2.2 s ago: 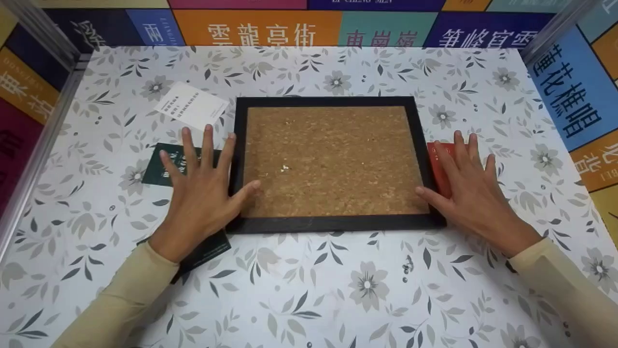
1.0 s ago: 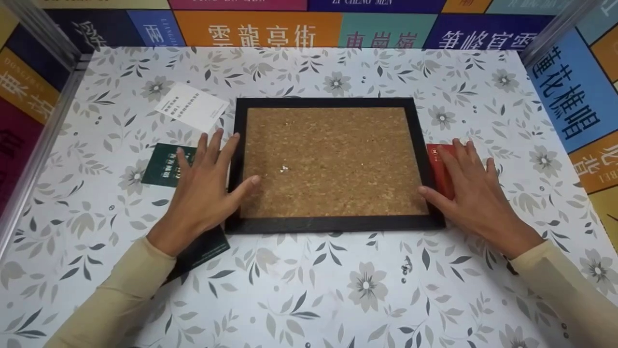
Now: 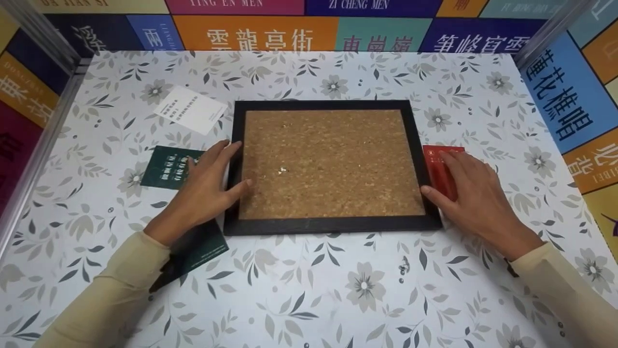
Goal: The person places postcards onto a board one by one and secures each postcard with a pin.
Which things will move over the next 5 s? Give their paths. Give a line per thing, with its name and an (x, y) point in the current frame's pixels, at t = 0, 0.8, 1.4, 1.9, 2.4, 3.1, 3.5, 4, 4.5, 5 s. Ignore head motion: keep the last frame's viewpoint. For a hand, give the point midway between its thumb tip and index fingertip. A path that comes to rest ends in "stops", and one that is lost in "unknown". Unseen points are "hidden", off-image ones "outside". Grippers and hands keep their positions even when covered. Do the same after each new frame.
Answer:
red postcard: (445, 175) (445, 175) (445, 175) (454, 176) (455, 176) (457, 177) (457, 175) (460, 177) (461, 176) (464, 170)
right hand: (436, 167) (446, 167) (452, 173) (462, 183) (463, 185) (467, 188) (466, 186) (471, 191) (475, 190) (480, 177)

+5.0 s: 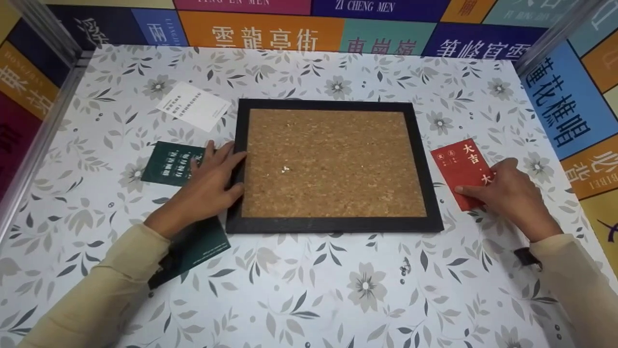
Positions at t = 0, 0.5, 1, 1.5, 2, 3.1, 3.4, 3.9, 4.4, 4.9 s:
red postcard: (465, 173) (469, 171) (464, 159) (463, 150) (467, 133) (409, 139) (394, 139) (375, 142) (361, 142) (354, 142)
right hand: (481, 180) (496, 164) (485, 163) (485, 155) (486, 142) (435, 137) (419, 138) (399, 141) (385, 140) (378, 140)

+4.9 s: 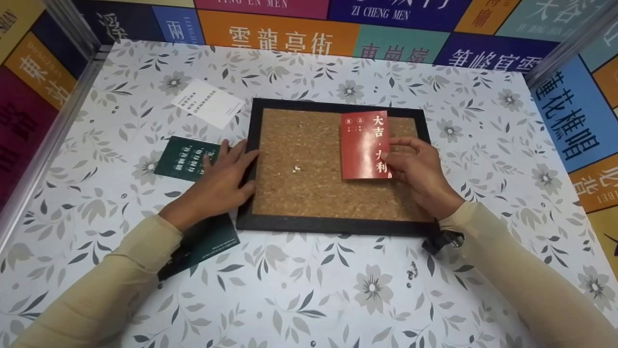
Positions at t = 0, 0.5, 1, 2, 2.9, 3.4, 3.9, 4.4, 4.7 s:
red postcard: (365, 145) (359, 144) (351, 142) (334, 139) (319, 139) (310, 138) (304, 138) (299, 137) (294, 136)
right hand: (389, 145) (383, 144) (374, 144) (357, 142) (342, 140) (334, 139) (328, 139) (323, 137) (318, 137)

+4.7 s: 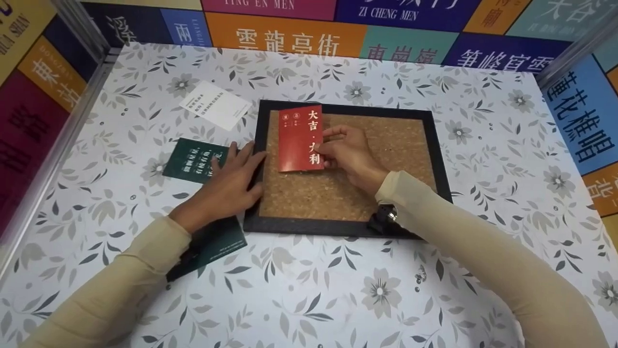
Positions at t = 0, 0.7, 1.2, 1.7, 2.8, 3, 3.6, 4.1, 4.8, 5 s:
right hand: (325, 139) (319, 141) (318, 142) (317, 144) (319, 142) (320, 143) (327, 151) (334, 154) (342, 164) (343, 169)

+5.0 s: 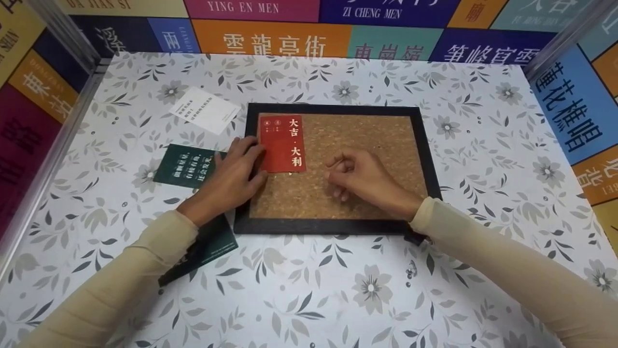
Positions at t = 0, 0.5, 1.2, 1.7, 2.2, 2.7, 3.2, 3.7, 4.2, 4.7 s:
right hand: (331, 168) (336, 174) (346, 187) (359, 198) (371, 202) (385, 209) (393, 219) (403, 235) (406, 246) (408, 254)

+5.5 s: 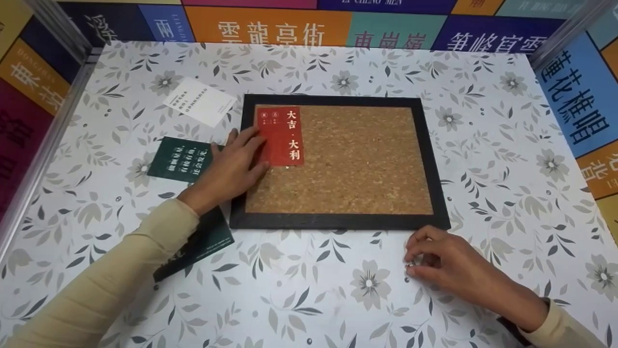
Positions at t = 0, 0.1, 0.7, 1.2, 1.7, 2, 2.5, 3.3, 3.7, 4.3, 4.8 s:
small metal pin: (408, 266) (409, 266) (408, 267) (404, 260) (402, 248) (402, 244) (399, 233) (387, 218) (384, 209) (379, 194) (373, 186)
right hand: (411, 264) (411, 266) (412, 266) (409, 258) (408, 247) (408, 243) (405, 232) (394, 215) (390, 205) (383, 191) (378, 183)

